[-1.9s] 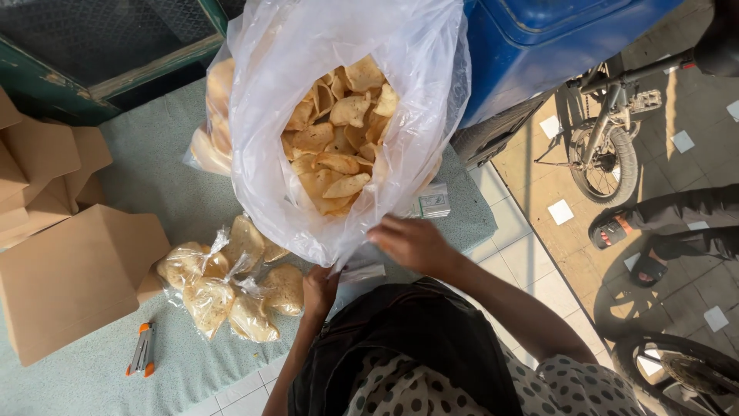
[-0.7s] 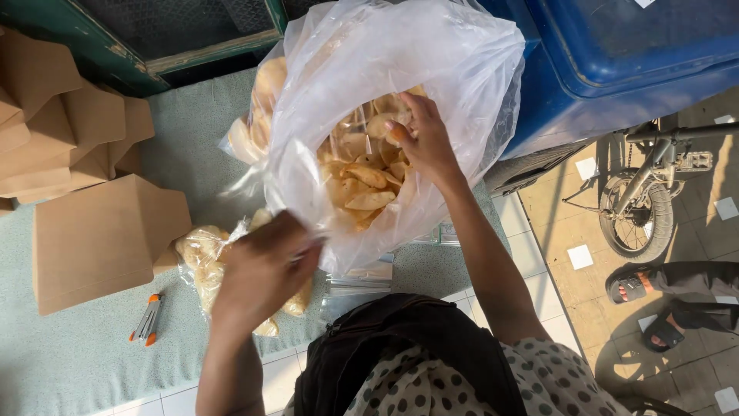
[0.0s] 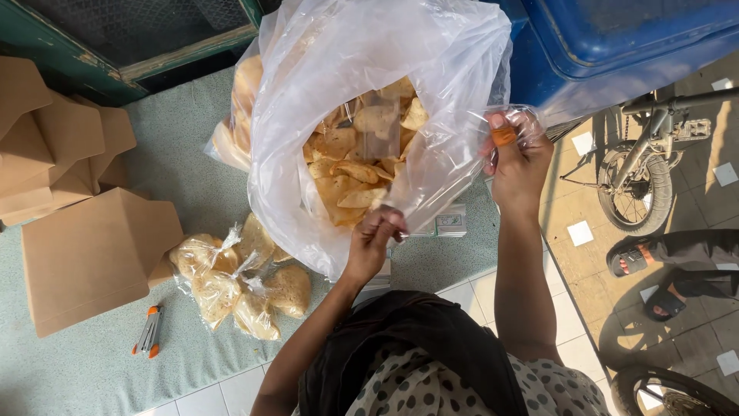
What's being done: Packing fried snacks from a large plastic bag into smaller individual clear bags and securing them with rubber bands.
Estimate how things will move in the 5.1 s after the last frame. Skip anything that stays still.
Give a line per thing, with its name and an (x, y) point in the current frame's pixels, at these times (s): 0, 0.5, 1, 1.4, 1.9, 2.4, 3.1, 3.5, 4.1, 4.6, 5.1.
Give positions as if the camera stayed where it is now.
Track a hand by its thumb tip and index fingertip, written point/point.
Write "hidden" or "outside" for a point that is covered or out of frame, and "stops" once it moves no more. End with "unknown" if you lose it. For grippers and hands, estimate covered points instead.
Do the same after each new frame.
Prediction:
small clear plastic bag: (450, 183) (355, 180) (378, 171) (322, 178) (340, 194) (380, 138) (388, 151) (373, 169) (405, 284) (398, 230) (392, 172)
round fried cracker: hidden hidden hidden hidden (415, 175) (392, 184) (409, 174) (380, 173) (401, 301) (395, 233) (388, 161)
left hand: (400, 226)/(404, 228) (297, 174)/(306, 198) (345, 172)/(336, 185) (285, 162)/(283, 143) (329, 156)/(331, 143) (371, 132)/(370, 115) (378, 174)/(373, 163) (373, 194)/(374, 185) (394, 269)/(399, 248) (400, 230)/(393, 230) (408, 195)/(412, 185)
right hand: (494, 118)/(488, 126) (421, 140)/(440, 120) (401, 147)/(393, 144) (341, 165)/(329, 167) (438, 153)/(441, 120) (431, 250)/(416, 212) (429, 202)/(433, 189) (398, 205)/(400, 179) (422, 296)/(449, 296) (395, 262)/(382, 225) (431, 216)/(416, 222)

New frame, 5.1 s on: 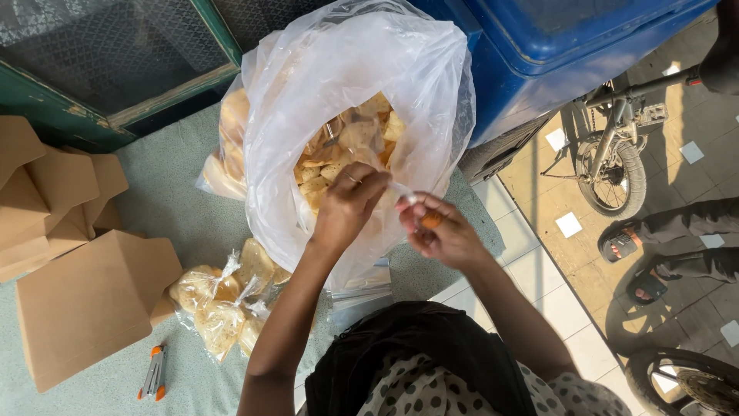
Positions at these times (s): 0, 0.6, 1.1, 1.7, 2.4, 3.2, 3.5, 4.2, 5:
small clear plastic bag: (367, 171) (393, 232) (402, 170) (395, 181) (385, 251) (275, 285) stops
round fried cracker: (363, 162) (395, 237) (404, 166) (396, 175) (385, 258) (277, 286) stops
small clear plastic bag: (352, 129) (352, 129) (352, 129) (352, 129) (352, 129) (384, 197) (391, 197) (354, 227) (333, 227)
left hand: (388, 192)/(390, 182) (380, 213)/(382, 205) (376, 193)/(380, 180) (392, 203)/(389, 194) (374, 217)/(375, 231) (384, 202)/(374, 177) (388, 203)/(380, 213) (333, 214)/(329, 203) (330, 219)/(328, 209)
right hand: (414, 210)/(401, 218) (394, 221)/(398, 210) (386, 211)/(388, 182) (399, 191)/(420, 170) (389, 182)/(386, 176) (401, 182)/(401, 167) (399, 187)/(396, 166) (374, 224)/(373, 220) (331, 133)/(329, 121)

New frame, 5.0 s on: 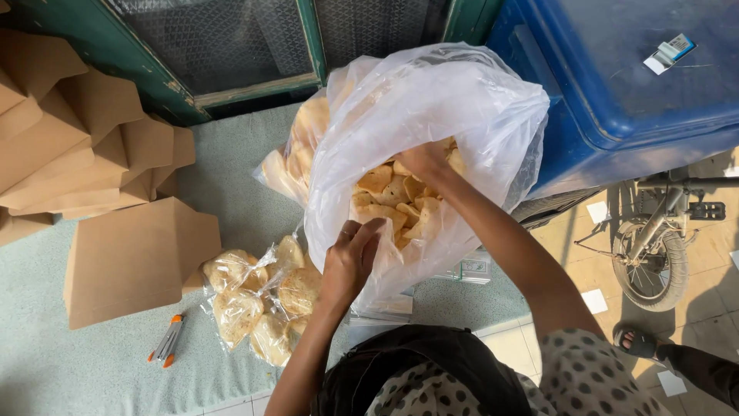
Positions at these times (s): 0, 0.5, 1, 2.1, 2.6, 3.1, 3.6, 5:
small clear plastic bag: (379, 245) (426, 180) (409, 210) (408, 196) (441, 212) (434, 278) (390, 293) (441, 265)
round fried cracker: hidden (441, 271) (447, 231) (426, 205) (408, 223) (394, 263) (381, 298) (440, 274)
left hand: (377, 236)/(377, 226) (413, 189)/(410, 179) (417, 224)/(416, 214) (442, 224)/(443, 216) (430, 258)/(401, 178) (426, 271)/(441, 252) (428, 278)/(425, 269) (427, 252)/(438, 236)
right hand: (390, 148)/(391, 137) (477, 253)/(471, 249) (473, 247)/(467, 239) (446, 226)/(451, 224) (450, 243)/(460, 240) (452, 282)/(464, 237) (436, 277)/(425, 251) (441, 254)/(437, 251)

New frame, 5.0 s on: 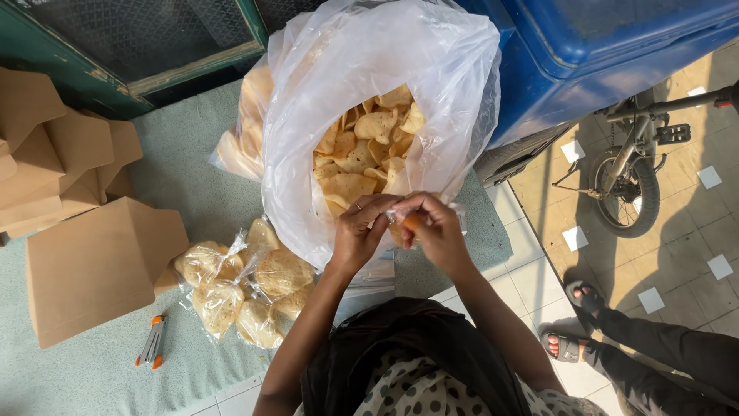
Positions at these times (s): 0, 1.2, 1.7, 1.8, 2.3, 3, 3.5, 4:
small clear plastic bag: (401, 225) (396, 198) (383, 215) (382, 214) (317, 269) (229, 278) stops
round fried cracker: (400, 235) hidden hidden hidden hidden (229, 280) stops
pack of empty clear bags: (371, 280) (371, 280) (371, 280) (371, 280) (371, 280) (379, 271) (395, 271) (396, 257)
left hand: (388, 216)/(395, 198) (395, 206)/(394, 196) (380, 206)/(385, 215) (383, 210)/(380, 214) (334, 260)/(334, 254) (377, 271)/(374, 264) (399, 247)/(394, 221) (370, 220)/(366, 215)
right hand: (401, 216)/(397, 214) (404, 204)/(428, 185) (391, 225)/(386, 210) (392, 221)/(389, 214) (377, 228)/(377, 224) (388, 251)/(387, 241) (401, 241)/(403, 236) (424, 245)/(428, 240)

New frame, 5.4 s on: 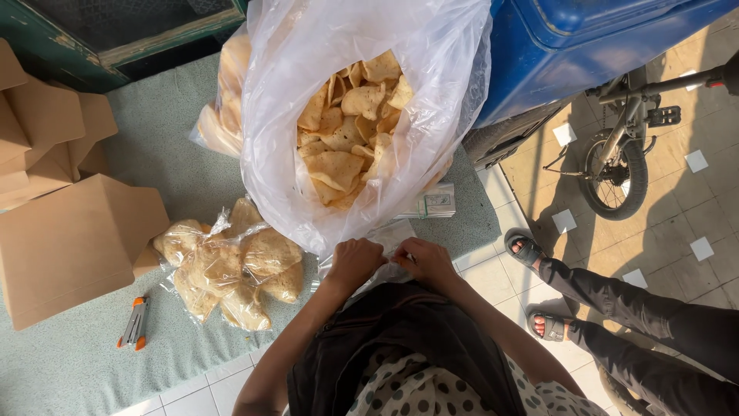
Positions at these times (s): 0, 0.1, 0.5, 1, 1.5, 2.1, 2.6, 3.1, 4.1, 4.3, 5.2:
small clear plastic bag: hidden hidden (398, 248) (458, 189) (452, 187) (365, 177) (332, 182) (334, 194) (356, 144) (354, 138) (349, 154)
pack of empty clear bags: (389, 248) (390, 249) (394, 260) (392, 245) (373, 253) stops
left hand: (385, 260)/(373, 258) (389, 260)/(384, 241) (388, 248)/(384, 247) (385, 253)/(376, 226) (374, 209)/(381, 207) (343, 195)/(334, 200) (299, 195)/(293, 187) (317, 191)/(308, 193) (337, 150)/(332, 146) (355, 158)/(349, 149) (392, 185)/(384, 140)
right hand: (395, 262)/(399, 252) (395, 255)/(396, 251) (414, 232)/(407, 224) (508, 152)/(516, 146) (510, 132)/(512, 128) (384, 236)/(393, 201) (351, 166)/(346, 163) (329, 99)/(332, 90) (393, 174)/(396, 168) (383, 172)/(388, 169) (341, 159)/(320, 127)

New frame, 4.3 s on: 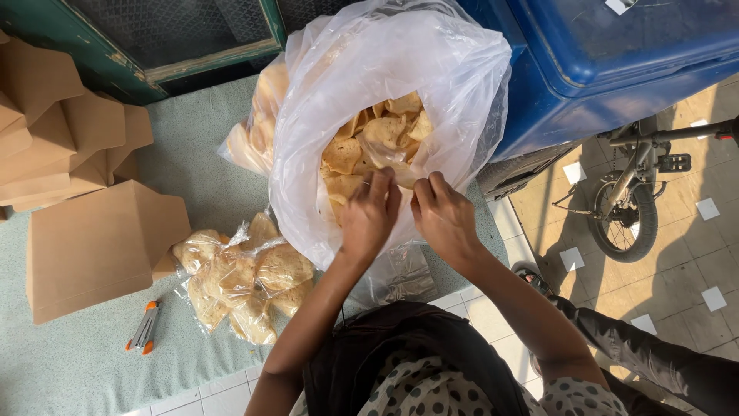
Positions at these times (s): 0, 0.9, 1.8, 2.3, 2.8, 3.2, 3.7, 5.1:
small clear plastic bag: (393, 164) (390, 180) (374, 258) (433, 277) (400, 245) (411, 189) (392, 221) (203, 249)
round fried cracker: (398, 171) hidden (367, 270) (432, 274) (401, 251) (414, 185) (391, 233) (194, 250)
left hand: (393, 183)/(389, 174) (424, 211)/(422, 168) (397, 240)/(400, 236) (406, 234)/(414, 225) (376, 212)/(370, 197) (378, 209)/(382, 188) (398, 216)/(393, 203) (253, 253)/(225, 232)
right hand: (416, 197)/(422, 196) (387, 186)/(372, 156) (424, 246)/(415, 239) (410, 218)/(407, 211) (394, 227)/(399, 220) (386, 221)/(388, 197) (407, 202)/(424, 182) (407, 250)/(424, 231)

